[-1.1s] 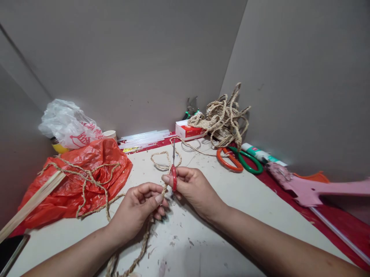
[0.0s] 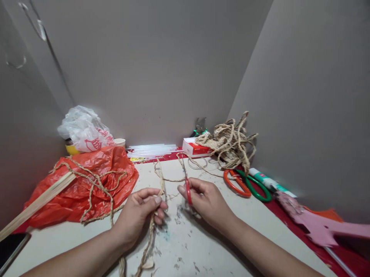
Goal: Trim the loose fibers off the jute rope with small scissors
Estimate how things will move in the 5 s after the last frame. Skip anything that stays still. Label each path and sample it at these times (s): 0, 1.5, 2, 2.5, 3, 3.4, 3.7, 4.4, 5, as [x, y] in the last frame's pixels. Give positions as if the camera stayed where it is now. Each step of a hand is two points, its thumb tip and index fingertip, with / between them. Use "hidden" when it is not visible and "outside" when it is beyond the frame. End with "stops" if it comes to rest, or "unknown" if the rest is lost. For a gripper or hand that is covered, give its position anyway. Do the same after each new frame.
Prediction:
small red-handled scissors: [187, 185] [170, 201] [169, 203] [172, 200] [171, 197] [171, 197] stops
braided jute rope strand: [159, 200] [153, 205] [154, 208] [154, 203] [154, 202] [153, 200] [154, 201] [156, 202] [156, 205]
left hand: [161, 198]/[161, 194] [160, 194]/[160, 196] [160, 196]/[161, 199] [158, 193]/[158, 190] [159, 194]/[158, 189] [156, 191]/[158, 184] [158, 192]/[161, 183] [159, 194]/[161, 188] [161, 195]/[160, 195]
right hand: [178, 190]/[190, 200] [175, 208]/[185, 210] [176, 210]/[183, 211] [177, 205]/[185, 211] [176, 205]/[184, 208] [177, 205]/[185, 208] [176, 206]/[183, 207] [176, 208]/[183, 205] [176, 208]/[184, 209]

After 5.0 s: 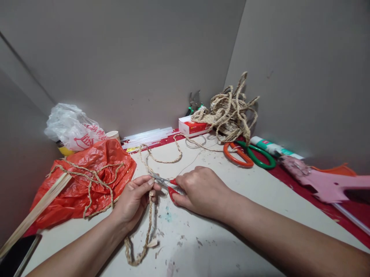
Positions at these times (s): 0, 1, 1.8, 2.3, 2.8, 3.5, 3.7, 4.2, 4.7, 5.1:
small red-handled scissors: [169, 185] [169, 186] [164, 176] [176, 165] [178, 163] [168, 182] [168, 181] [169, 179] [170, 178] [170, 176]
braided jute rope strand: [151, 192] [152, 192] [163, 190] [168, 192] [168, 191] [146, 188] [146, 188] [148, 186] stops
left hand: [155, 182]/[155, 182] [155, 181]/[155, 180] [160, 204]/[164, 197] [169, 194]/[171, 189] [169, 194]/[172, 189] [152, 177]/[153, 174] [152, 178]/[153, 175] [153, 178]/[152, 171] stops
right hand: [174, 191]/[183, 191] [174, 193]/[185, 193] [164, 186]/[174, 195] [167, 173]/[174, 182] [168, 172]/[174, 181] [173, 192]/[181, 189] [172, 191]/[181, 185] [173, 187]/[183, 186] [174, 185]/[183, 188] [175, 182]/[184, 187]

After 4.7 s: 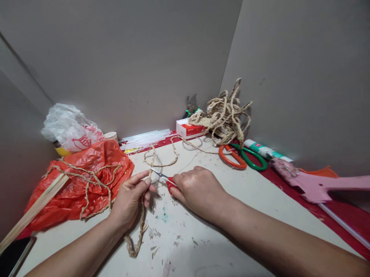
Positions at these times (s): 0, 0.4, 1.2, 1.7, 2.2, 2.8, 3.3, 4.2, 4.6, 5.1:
small red-handled scissors: [168, 179] [168, 177] [168, 179] [170, 170] [185, 155] [177, 163] [165, 180] [164, 187] stops
braided jute rope strand: [146, 186] [146, 185] [147, 186] [162, 189] [163, 186] [164, 186] [146, 177] [147, 181] stops
left hand: [150, 179]/[150, 171] [149, 179]/[150, 172] [151, 180]/[151, 171] [165, 191]/[165, 190] [164, 193]/[163, 193] [163, 190]/[164, 192] [145, 176]/[148, 178] [147, 179]/[148, 179] stops
right hand: [172, 186]/[180, 188] [173, 183]/[181, 188] [172, 184]/[180, 189] [162, 178]/[169, 187] [173, 162]/[180, 173] [166, 172]/[174, 181] [173, 189]/[180, 194] [171, 192]/[179, 196] [170, 195]/[179, 199] [171, 195]/[181, 201]

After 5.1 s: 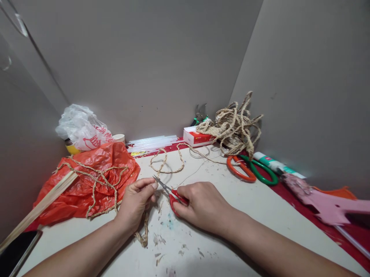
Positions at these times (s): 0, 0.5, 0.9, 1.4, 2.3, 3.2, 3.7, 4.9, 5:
right hand: [178, 201]/[188, 208] [178, 199]/[186, 202] [178, 197]/[185, 197] [178, 195]/[187, 199] [176, 198]/[184, 199] [177, 199]/[185, 201] [178, 199]/[187, 203] [178, 198]/[185, 198] [178, 198]/[185, 197]

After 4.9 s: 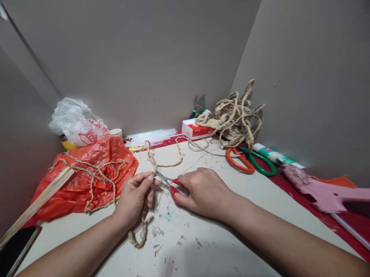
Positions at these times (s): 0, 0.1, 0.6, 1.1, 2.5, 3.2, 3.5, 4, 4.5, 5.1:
braided jute rope strand: [153, 178] [154, 179] [153, 179] [153, 177] [152, 177] [150, 180] [151, 186] stops
left hand: [154, 176]/[158, 180] [154, 176]/[159, 181] [155, 178]/[157, 181] [155, 176]/[156, 178] [154, 176]/[154, 174] [153, 178]/[150, 177] [156, 180]/[154, 180] stops

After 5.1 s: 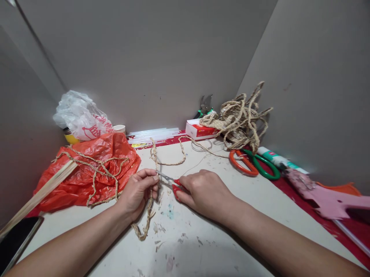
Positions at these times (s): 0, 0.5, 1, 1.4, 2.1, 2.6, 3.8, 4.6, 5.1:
small red-handled scissors: [173, 182] [173, 181] [177, 170] [194, 158] [187, 162] [175, 181] [173, 182] [172, 184] [173, 185]
braided jute rope strand: [154, 184] [155, 182] [168, 189] [174, 183] [164, 178] [157, 174] stops
left hand: [160, 178]/[157, 176] [160, 178]/[156, 176] [175, 192]/[169, 191] [172, 187]/[172, 192] [164, 181]/[164, 185] [157, 174]/[157, 174] [157, 174]/[157, 173] [158, 175]/[157, 175] [158, 175]/[156, 176]
right hand: [178, 189]/[186, 191] [180, 188]/[187, 192] [169, 181]/[176, 190] [182, 166]/[186, 175] [177, 171]/[193, 182] [180, 191]/[190, 192] [179, 190]/[190, 190] [178, 192]/[188, 192] [181, 193]/[188, 200]

